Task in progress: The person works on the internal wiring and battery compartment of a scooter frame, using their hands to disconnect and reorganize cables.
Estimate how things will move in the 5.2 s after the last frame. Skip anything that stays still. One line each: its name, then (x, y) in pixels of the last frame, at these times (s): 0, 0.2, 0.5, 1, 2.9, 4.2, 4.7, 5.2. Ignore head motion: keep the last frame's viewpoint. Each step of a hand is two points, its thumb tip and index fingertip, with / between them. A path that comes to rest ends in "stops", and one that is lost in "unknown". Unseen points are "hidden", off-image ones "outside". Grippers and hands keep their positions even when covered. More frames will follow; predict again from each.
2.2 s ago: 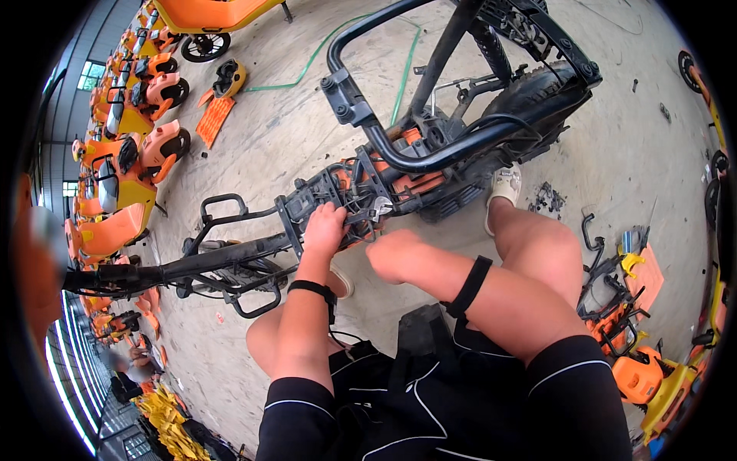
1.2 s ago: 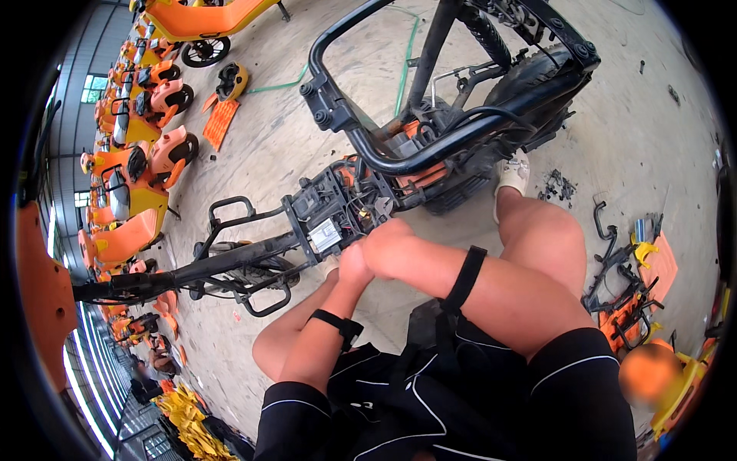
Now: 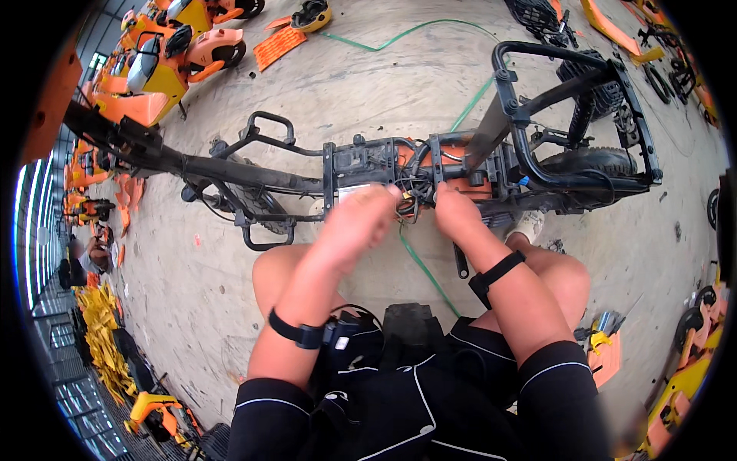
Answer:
black adjustable wrench: (459, 251) (470, 259) (470, 251) (470, 240) hidden (423, 235) (439, 198) (413, 204)
left hand: (396, 194)/(388, 216) (350, 152)/(351, 176) (379, 173)/(373, 194) (391, 176)/(385, 197) (411, 189)/(401, 198) (401, 183)/(398, 190) (418, 186)/(412, 207) (409, 219)/(398, 211)
right hand: (447, 207)/(446, 197) (449, 206)/(445, 197) (454, 207)/(445, 197) (460, 209)/(464, 193) (456, 207)/(453, 193) (428, 188)/(423, 174) (450, 161)/(454, 152) (427, 173)/(432, 173)

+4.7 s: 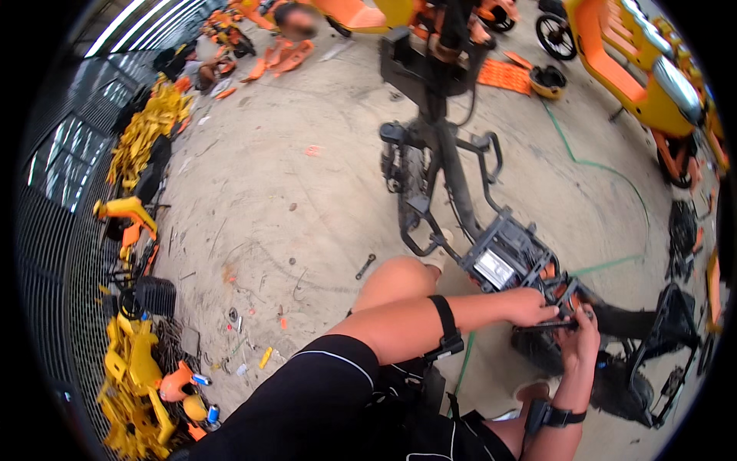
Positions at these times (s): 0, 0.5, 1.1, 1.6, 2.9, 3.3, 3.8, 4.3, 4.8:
black adjustable wrench: (549, 326) (537, 317) (531, 292) (528, 309) (517, 312) (509, 317) (512, 315) hidden hidden
left hand: (556, 312)/(533, 317) (527, 326)/(524, 313) (524, 301)/(519, 292) (522, 318)/(516, 305) (527, 312)/(512, 320) (525, 313)/(513, 323) (525, 316)/(512, 318) (534, 325)/(517, 321) (541, 330)/(527, 334)
right hand: (580, 310)/(584, 304) (563, 306)/(561, 305) (505, 318)/(512, 311) (493, 365)/(489, 359) (499, 359)/(496, 354) (497, 360)/(494, 354) (499, 361)/(496, 356) (550, 332)/(559, 328) (547, 320)/(558, 325)

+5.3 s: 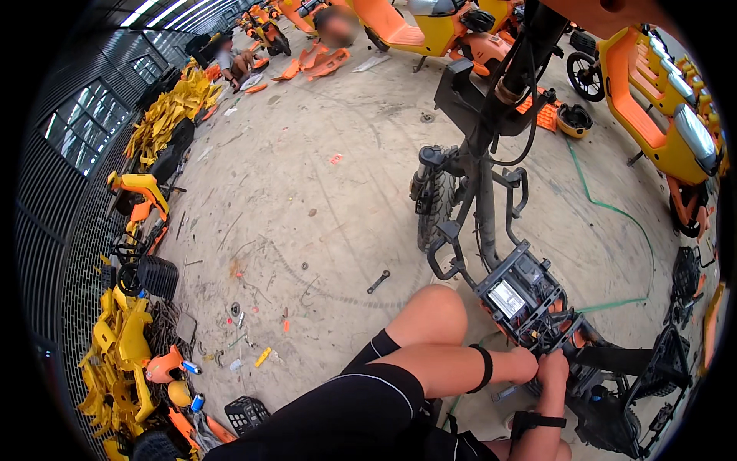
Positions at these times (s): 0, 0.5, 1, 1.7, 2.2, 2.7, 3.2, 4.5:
black adjustable wrench: hidden hidden hidden (546, 354) (553, 362) (555, 351) (534, 389) (534, 384)
left hand: (518, 377)/(516, 375) (506, 374)/(509, 372) (507, 370)/(507, 368) (524, 371)/(511, 363) (538, 381)/(522, 374) (542, 374)/(526, 374) (520, 392)/(511, 385) (496, 384)/(495, 384)
right hand: (544, 357)/(555, 357) (548, 362)/(551, 352) (545, 366)/(544, 350) (555, 363)/(554, 343) (578, 340)/(578, 327) (571, 339)/(573, 332) (561, 352)/(568, 344) (551, 360)/(554, 362)

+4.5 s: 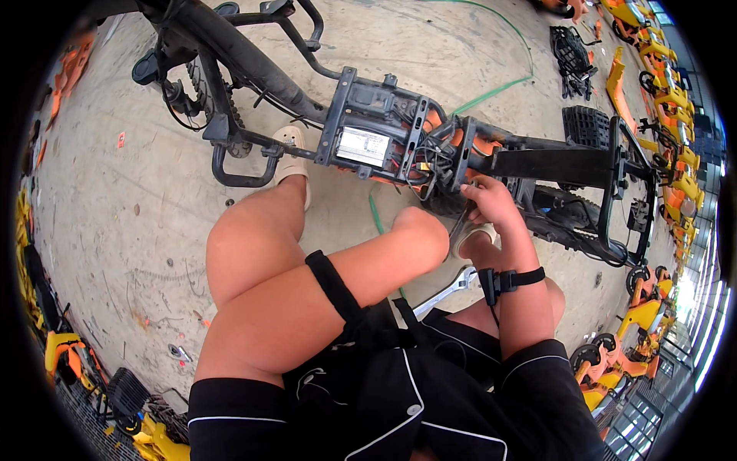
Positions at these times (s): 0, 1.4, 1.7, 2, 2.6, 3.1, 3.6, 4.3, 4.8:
black adjustable wrench: (461, 220) (464, 232) (464, 222) (463, 218) (447, 205) (453, 220) (458, 235) (428, 204) (444, 220)
right hand: (464, 186)/(469, 184) (466, 195)/(468, 181) (466, 191)/(469, 182) (467, 189)/(470, 184) (462, 180)/(465, 190) (472, 204)/(460, 181) (466, 194)/(469, 183) (458, 178)/(460, 189) (465, 202)/(466, 187)

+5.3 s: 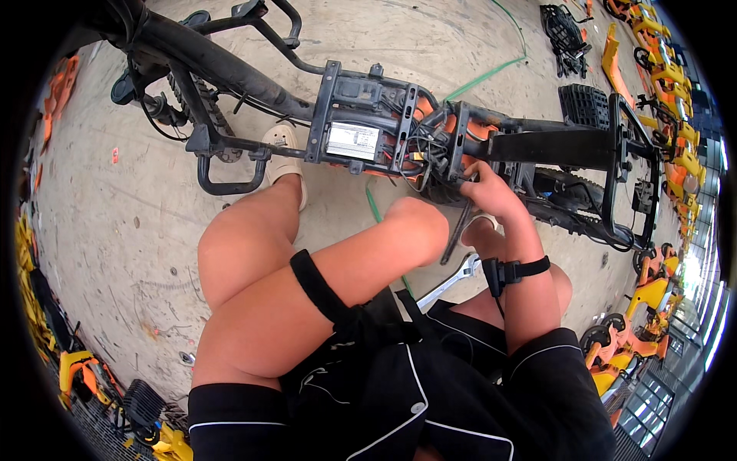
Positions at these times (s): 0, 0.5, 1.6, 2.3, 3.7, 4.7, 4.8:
black adjustable wrench: (458, 225) (455, 220) (421, 194) (480, 227) (423, 185) (464, 194) (480, 179)
left hand: (421, 245)/(415, 245) (418, 247)/(414, 247) (418, 246)/(414, 242) (419, 246)/(417, 244) (419, 256)/(419, 253) (454, 210)/(433, 210) (473, 200)/(439, 204)
right hand: (463, 189)/(468, 175) (458, 191)/(464, 178) (448, 166)/(452, 179) (468, 192)/(471, 173) (457, 163)/(453, 173) (477, 157)/(479, 147) (487, 153)/(488, 142)

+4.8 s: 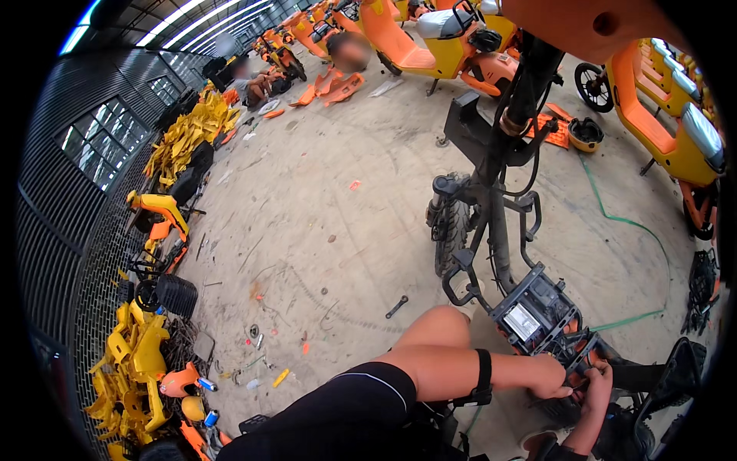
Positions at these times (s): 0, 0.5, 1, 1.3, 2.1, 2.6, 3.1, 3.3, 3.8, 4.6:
black adjustable wrench: (575, 386) (599, 374) (600, 373) (583, 387) (546, 413) (543, 419) (542, 416) (540, 416) (551, 421) (547, 420)
left hand: (562, 393)/(541, 387) (583, 387)/(568, 385) (584, 390)/(568, 392) (568, 396)/(560, 397) (577, 328)/(565, 327) (578, 338)/(568, 336) (575, 336)/(568, 335) (575, 337)/(568, 337) (574, 340)/(569, 339) (564, 350)/(557, 349)
right hand: (590, 372)/(595, 365) (626, 357)/(616, 356) (625, 361)/(618, 355) (605, 357)/(602, 354) (566, 387)/(580, 381) (561, 393)/(575, 387) (560, 391)/(578, 385) (560, 390)/(575, 386) (558, 394)/(576, 376) (559, 392)/(574, 379)

